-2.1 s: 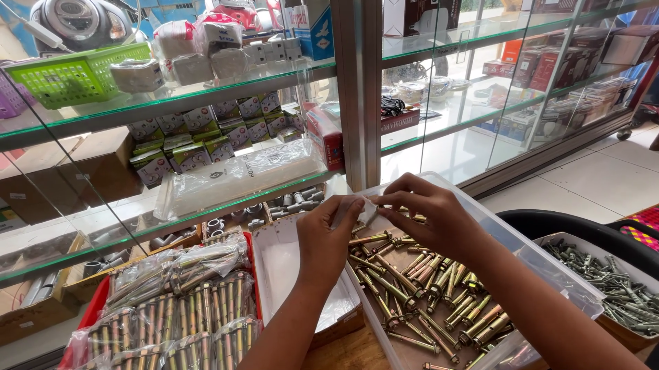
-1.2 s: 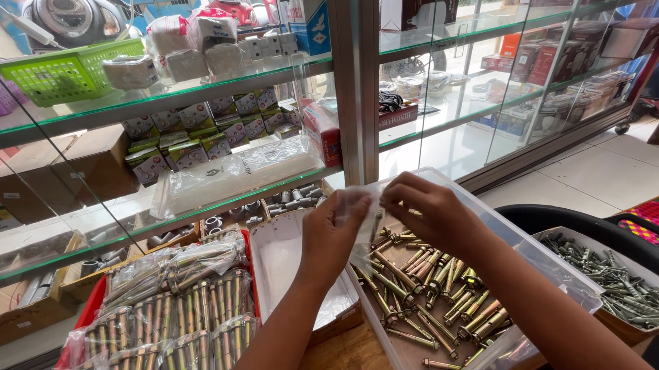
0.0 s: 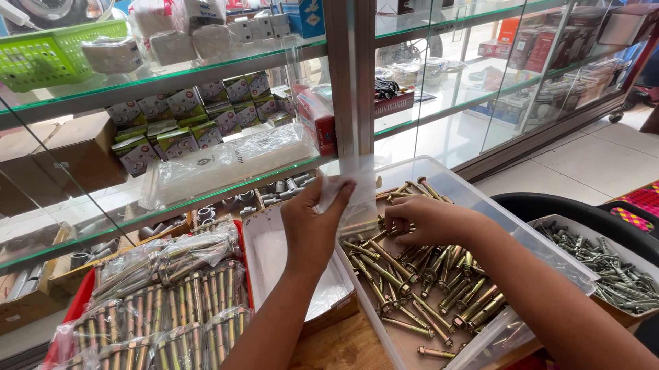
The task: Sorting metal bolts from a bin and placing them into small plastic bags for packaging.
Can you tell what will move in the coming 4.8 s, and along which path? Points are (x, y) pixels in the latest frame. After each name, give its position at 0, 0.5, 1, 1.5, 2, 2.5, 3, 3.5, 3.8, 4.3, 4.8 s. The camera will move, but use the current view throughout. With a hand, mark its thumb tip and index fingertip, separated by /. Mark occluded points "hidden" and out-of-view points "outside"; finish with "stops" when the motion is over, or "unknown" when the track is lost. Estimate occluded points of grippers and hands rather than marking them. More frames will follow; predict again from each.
small clear plastic bag: (352, 201) (361, 206) (357, 209) (365, 211) (363, 210) (364, 212) (366, 210) (362, 205) (369, 185) (367, 184) (355, 159)
gold anchor bolt: hidden hidden (398, 184) (378, 186) (394, 188) (367, 193) (367, 217) (368, 237) (365, 222) (362, 201) (362, 204)
left hand: (354, 191)/(352, 186) (353, 189)/(349, 188) (359, 193)/(349, 189) (371, 202)/(371, 193) (363, 199)/(366, 196) (364, 191)/(370, 186) (372, 202)/(371, 186) (341, 182)/(351, 174) (375, 203)/(349, 177) (364, 207)/(357, 198) (362, 204)/(361, 194)
right hand: (400, 242)/(399, 233) (393, 238)/(392, 233) (405, 176)/(407, 154) (386, 182)/(392, 173) (399, 182)/(417, 180) (376, 194)/(365, 193) (395, 190)/(377, 193) (378, 237)/(370, 210) (388, 211)/(380, 201) (400, 210)/(391, 207) (396, 208)/(393, 205)

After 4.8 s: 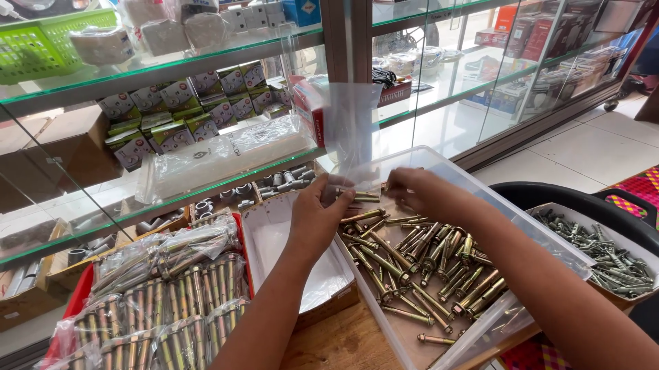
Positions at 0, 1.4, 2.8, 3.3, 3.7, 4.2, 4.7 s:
small clear plastic bag: (353, 149) (382, 196) (376, 204) (378, 208) (371, 197) (373, 200) (371, 204)
gold anchor bolt: hidden (411, 153) (379, 177) (381, 179) (383, 181) hidden hidden
left hand: (361, 194)/(360, 184) (361, 183)/(372, 186) (367, 185)/(375, 177) (388, 200)/(385, 201) (383, 191)/(380, 198) (384, 197)/(378, 209) (381, 202)/(377, 197)
right hand: (394, 198)/(392, 195) (416, 145)/(428, 130) (385, 187)/(379, 186) (387, 178)/(373, 182) (394, 181)/(400, 153) (371, 208)/(365, 186) (379, 191)/(366, 189)

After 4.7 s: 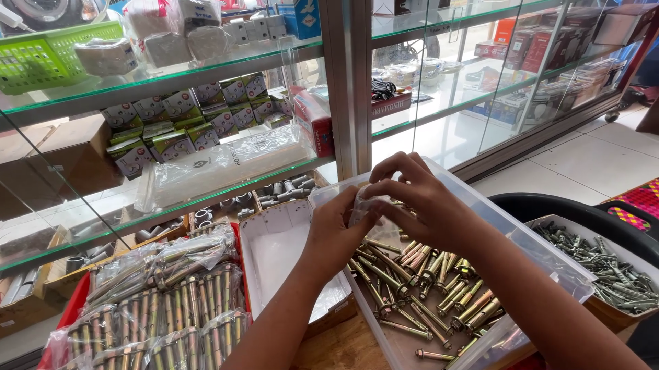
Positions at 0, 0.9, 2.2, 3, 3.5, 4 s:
small clear plastic bag: (369, 214) (360, 203) (397, 188) (358, 190) (362, 198) (367, 203)
gold anchor bolt: hidden hidden hidden hidden (402, 166) (417, 154)
left hand: (379, 212)/(375, 206) (367, 197)/(358, 190) (378, 210)/(369, 202) (350, 192)/(367, 201) (359, 193)/(375, 202) (366, 195)/(376, 196)
right hand: (376, 201)/(364, 199) (385, 208)/(384, 210) (381, 215)/(382, 195) (397, 207)/(402, 201) (403, 167)/(397, 156) (414, 157)/(413, 144)

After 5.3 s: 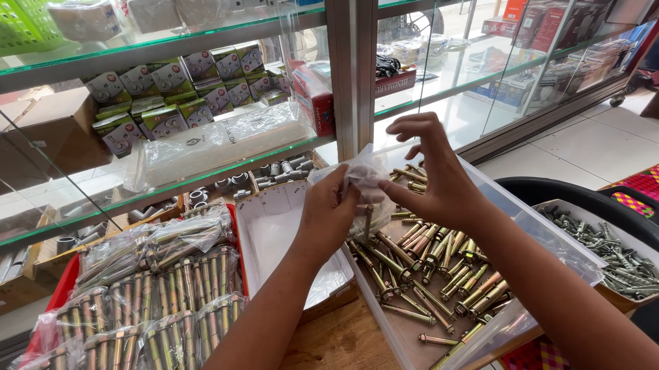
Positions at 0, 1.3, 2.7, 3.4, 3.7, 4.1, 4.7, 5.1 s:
small clear plastic bag: (369, 193) (367, 148) (362, 160) (376, 175) (379, 178) (389, 184) (380, 194) (379, 196)
gold anchor bolt: (368, 220) (371, 185) hidden hidden hidden hidden hidden hidden
left hand: (363, 181)/(373, 176) (363, 187)/(356, 175) (363, 189)/(362, 185) (362, 192)/(370, 191) (363, 195)/(372, 193) (371, 198)/(369, 203) (363, 188)/(367, 184) (351, 174)/(361, 184)
right hand: (376, 189)/(384, 137) (393, 182)/(387, 181) (417, 189)/(426, 196) (430, 196)/(437, 199) (429, 200)/(437, 199) (433, 198)/(442, 201) (425, 203)/(434, 208) (420, 171)/(427, 175)

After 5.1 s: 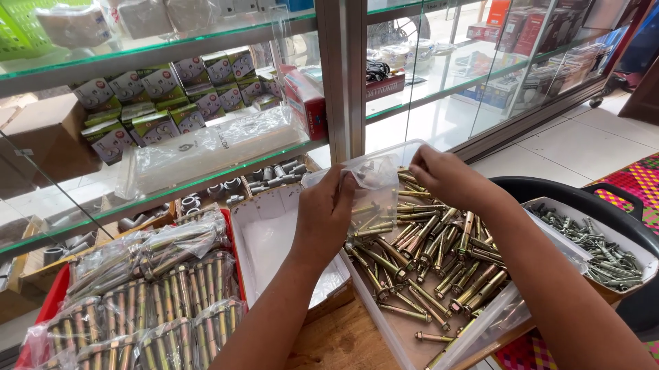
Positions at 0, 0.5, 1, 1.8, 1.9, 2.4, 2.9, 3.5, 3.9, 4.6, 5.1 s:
gold anchor bolt: (405, 171) (393, 160) (368, 178) hidden hidden hidden hidden hidden hidden hidden hidden
left hand: (346, 175)/(356, 184) (357, 176)/(368, 175) (362, 178)/(372, 175) (365, 192)/(356, 174) (364, 188)/(355, 176) (370, 190)/(352, 170) (384, 204)/(367, 187) (357, 179)/(355, 189) (353, 180)/(359, 189) (350, 181)/(358, 182) (354, 180)/(359, 181)
right hand: (412, 171)/(419, 175) (406, 150)/(399, 142) (376, 172)/(370, 176) (374, 210)/(379, 146) (375, 225)/(368, 178) (379, 204)/(377, 207) (376, 199)/(377, 189) (423, 209)/(421, 211) (417, 214)/(425, 213) (421, 219)/(426, 219) (417, 140)/(406, 135)

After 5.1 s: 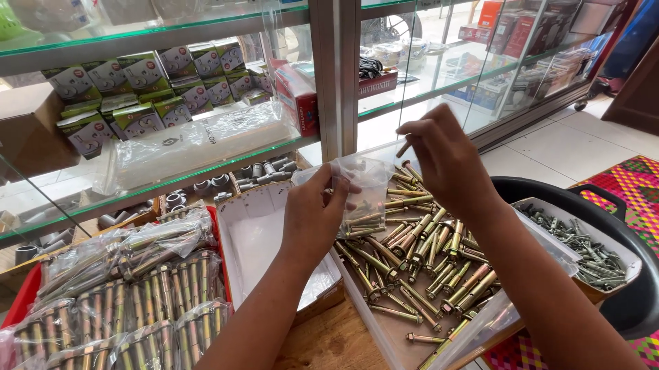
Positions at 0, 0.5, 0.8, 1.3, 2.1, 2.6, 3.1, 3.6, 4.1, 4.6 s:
small clear plastic bag: (364, 195) (372, 203) (364, 201) (364, 195) (372, 171) (368, 162) (368, 154) (365, 150) stops
gold anchor bolt: (405, 147) (370, 167) hidden hidden hidden (368, 183) (366, 180) stops
left hand: (345, 179)/(350, 181) (366, 189)/(369, 175) (355, 183)/(360, 176) (345, 179)/(348, 174) (367, 205)/(352, 188) (369, 196)/(357, 185) (367, 191)/(358, 184) (369, 190)/(359, 183) (380, 203)/(363, 173) (374, 200)/(362, 176)
right hand: (410, 139)/(399, 134) (374, 173)/(372, 166) (378, 189)/(360, 183) (375, 204)/(373, 206) (377, 189)/(373, 189) (376, 200)/(373, 174) (373, 188)/(372, 185) (378, 185)/(372, 176) (380, 176)/(373, 167) (382, 175)/(374, 168)

